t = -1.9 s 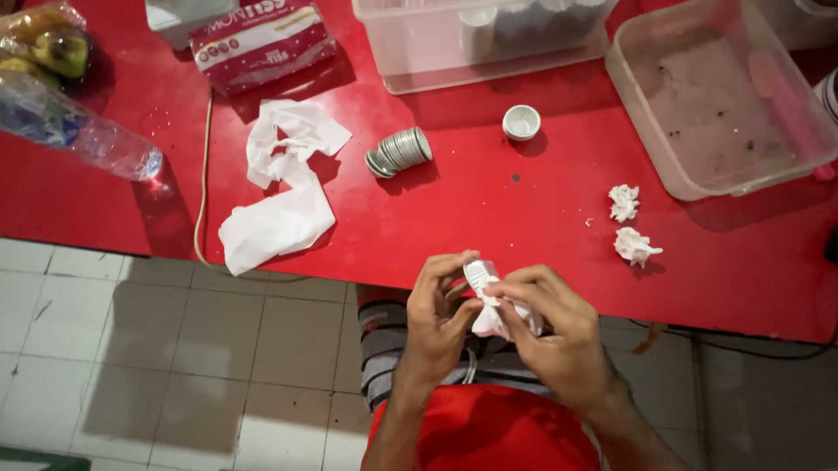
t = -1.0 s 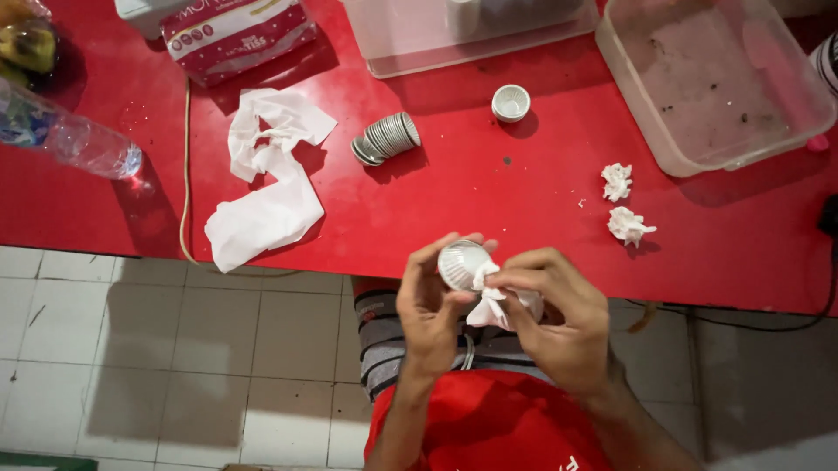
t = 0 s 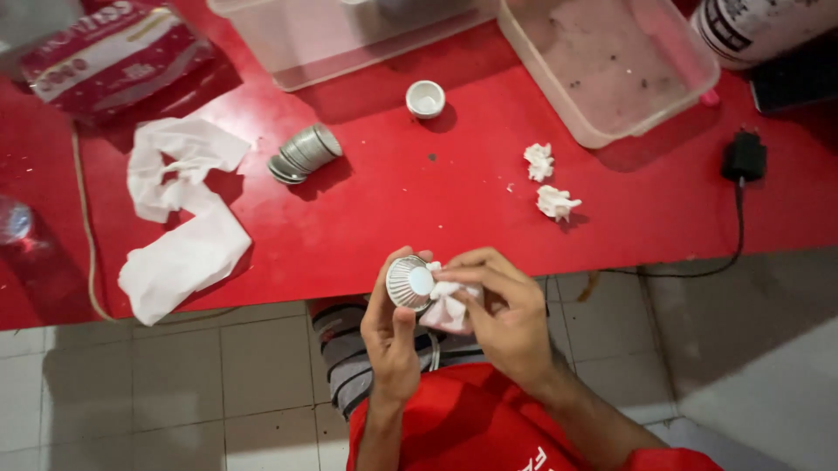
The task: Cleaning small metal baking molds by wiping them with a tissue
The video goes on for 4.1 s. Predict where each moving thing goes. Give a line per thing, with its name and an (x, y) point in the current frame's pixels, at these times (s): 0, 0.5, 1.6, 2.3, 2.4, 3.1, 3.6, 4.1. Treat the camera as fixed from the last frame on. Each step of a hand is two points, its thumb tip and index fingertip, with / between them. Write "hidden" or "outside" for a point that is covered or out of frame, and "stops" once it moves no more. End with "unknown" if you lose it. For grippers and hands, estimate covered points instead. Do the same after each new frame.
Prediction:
small fluted metal baking mold: (410, 281) (412, 279) (426, 280) (432, 294) (430, 300) (417, 312) (327, 324) (306, 329)
crumpled white tissue: (448, 306) (449, 304) (453, 320) (444, 328) (448, 313) (450, 303) (431, 287) (392, 307)
left hand: (403, 310)/(409, 255) (405, 306)/(407, 253) (422, 305)/(421, 252) (432, 325)/(434, 269) (433, 328)/(431, 270) (418, 332)/(407, 284) (336, 354)/(307, 303) (308, 354)/(286, 311)
right hand: (449, 287)/(436, 275) (436, 299)/(438, 282) (442, 306)/(433, 301) (451, 314)/(429, 315) (442, 302)/(430, 297) (433, 286)/(427, 289) (436, 281)/(432, 269) (378, 308)/(382, 290)

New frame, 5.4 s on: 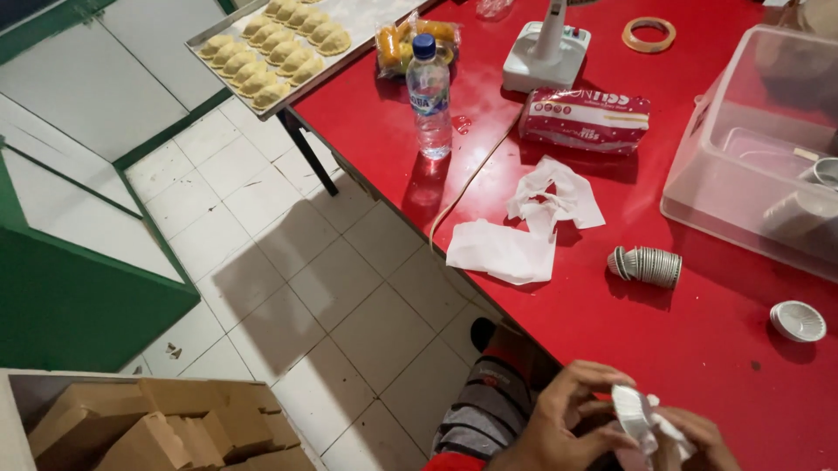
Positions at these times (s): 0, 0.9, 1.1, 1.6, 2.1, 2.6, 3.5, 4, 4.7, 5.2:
small fluted metal baking mold: (631, 415) (599, 391) (601, 392) (651, 415) (674, 421) (656, 422) (636, 438) (628, 444) (639, 439) (627, 434)
crumpled white tissue: (663, 433) (617, 444) (614, 449) outside outside outside (657, 454) (659, 455) (663, 452) (654, 450)
left hand: (633, 439)/(620, 384) (598, 416)/(591, 362) (603, 419)/(592, 365) (652, 435)/(646, 385) (674, 448)/(663, 393) (653, 445)/(649, 388) (626, 452)/(642, 404) (618, 459)/(634, 413) (625, 460)/(645, 403) (617, 448)/(637, 392)
right hand: (649, 440)/(645, 414) (615, 445)/(611, 420) (620, 456)/(626, 429) (677, 465)/(674, 450) outside/(680, 465) outside/(658, 457) (650, 431)/(639, 423) (650, 435)/(633, 426) (653, 431)/(646, 424) (646, 432)/(640, 428)

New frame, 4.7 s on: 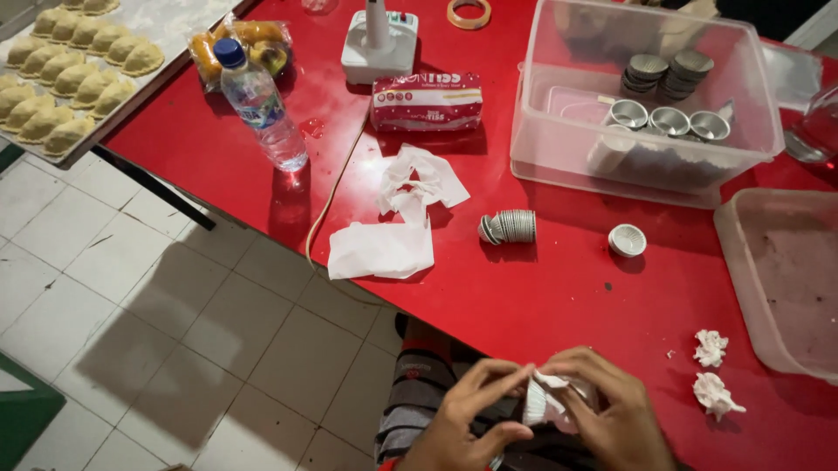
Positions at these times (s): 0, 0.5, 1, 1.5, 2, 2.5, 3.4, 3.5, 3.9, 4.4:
small fluted metal baking mold: (534, 402) (524, 401) (530, 399) (536, 407) (546, 407) (548, 409) (538, 393) (537, 388) (530, 381) (524, 373)
crumpled white tissue: (560, 399) (550, 405) (558, 397) (563, 413) (579, 415) (571, 421) (559, 403) (561, 396) (557, 392) (619, 386)
left hand: (526, 428)/(534, 364) (517, 419)/(525, 357) (524, 418)/(532, 361) (530, 432)/(537, 376) (542, 429)/(550, 371) (547, 425)/(555, 373) (540, 411)/(546, 362) (538, 411)/(541, 357) (527, 402)/(534, 356) (506, 381)/(530, 337)
right hand: (549, 383)/(543, 378) (541, 391)/(535, 389) (548, 382)/(538, 379) (554, 396)/(549, 395) (566, 398)/(565, 396) (562, 406)/(553, 404) (552, 392)/(543, 381) (555, 385)/(547, 374) (547, 378)/(541, 372) (626, 374)/(623, 359)

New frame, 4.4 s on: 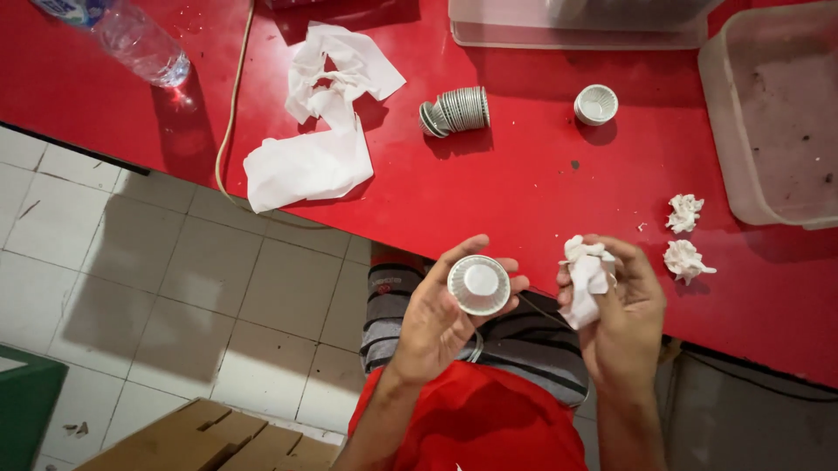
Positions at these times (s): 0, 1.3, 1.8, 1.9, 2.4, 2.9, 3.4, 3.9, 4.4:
small fluted metal baking mold: (478, 284) (507, 314) (515, 304) (523, 309) (514, 308) (489, 301) (503, 281) (502, 264) (496, 235)
crumpled white tissue: (585, 276) (566, 303) (560, 302) (564, 300) (535, 323) (518, 314) (531, 290) (525, 271) (511, 244)
left hand: (455, 298)/(484, 242) (510, 343)/(502, 277) (521, 322)/(524, 269) (530, 329)/(534, 273) (517, 321)/(533, 296) (473, 292)/(505, 290) (494, 265)/(502, 285) (491, 245)/(509, 266) (492, 216)/(502, 248)
right hand: (592, 263)/(589, 246) (573, 308)/(546, 291) (549, 302)/(547, 289) (559, 297)/(552, 287) (505, 316)/(520, 302) (518, 315)/(501, 305) (514, 290)/(510, 278) (513, 275)/(503, 263) (505, 246)/(495, 231)

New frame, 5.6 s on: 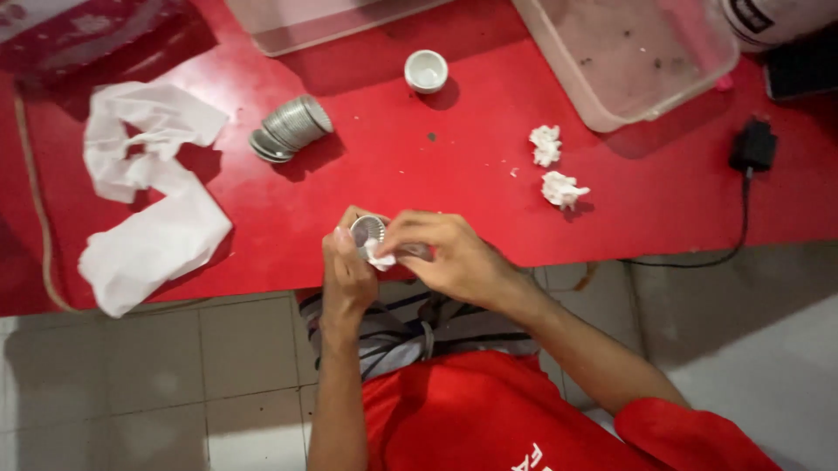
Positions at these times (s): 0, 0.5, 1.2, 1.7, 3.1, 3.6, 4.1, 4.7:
crumpled white tissue: (386, 254) (389, 243) (391, 244) (397, 242) (388, 242) (401, 237) (393, 239) (400, 243)
left hand: (342, 225)/(386, 231) (346, 228)/(385, 234) (340, 224)/(383, 236) (347, 219)/(384, 228) (359, 221)/(389, 237) (356, 219)/(388, 233) (352, 222)/(384, 232) (360, 220)/(386, 222)
right hand: (392, 255)/(377, 257) (384, 245)/(374, 240) (379, 253)/(365, 247) (392, 252)/(379, 241) (395, 241)/(376, 238) (388, 234)/(375, 220) (380, 247)/(370, 234) (391, 249)/(376, 238)

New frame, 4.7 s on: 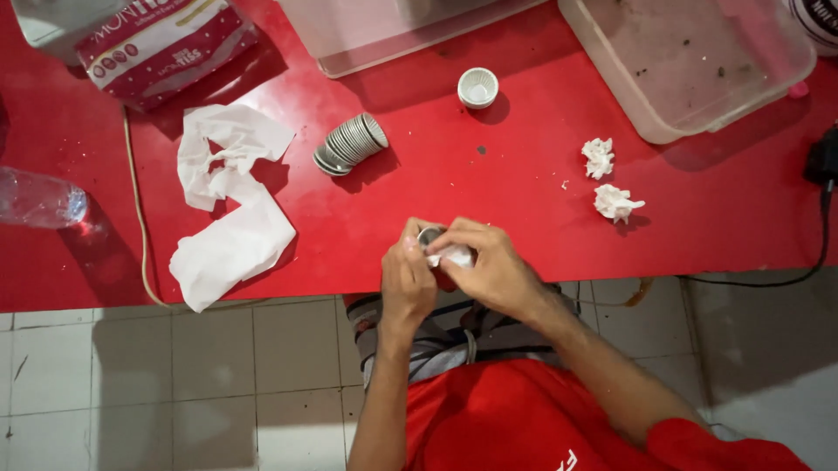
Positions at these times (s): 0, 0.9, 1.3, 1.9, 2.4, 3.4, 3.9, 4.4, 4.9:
small fluted metal baking mold: (431, 242) (436, 244) (433, 244) (427, 244) (426, 244) (422, 239) (462, 207) (496, 178) (499, 150)
crumpled white tissue: (452, 256) (458, 254) (453, 259) (445, 249) (444, 257) (460, 274) (548, 211) (564, 212) (561, 226)
left hand: (415, 234)/(438, 236) (412, 233)/(444, 243) (411, 236)/(441, 243) (405, 234)/(435, 247) (403, 237)/(438, 245) (395, 237)/(437, 217) (466, 226)/(442, 183) (510, 203)/(482, 155) (512, 177)/(485, 126)
right hand: (443, 261)/(429, 251) (445, 255)/(436, 245) (442, 262)/(432, 255) (433, 251)/(425, 235) (428, 260)/(417, 247) (456, 285)/(442, 274) (544, 219)/(532, 205) (537, 223)/(540, 175) (532, 189)/(543, 135)

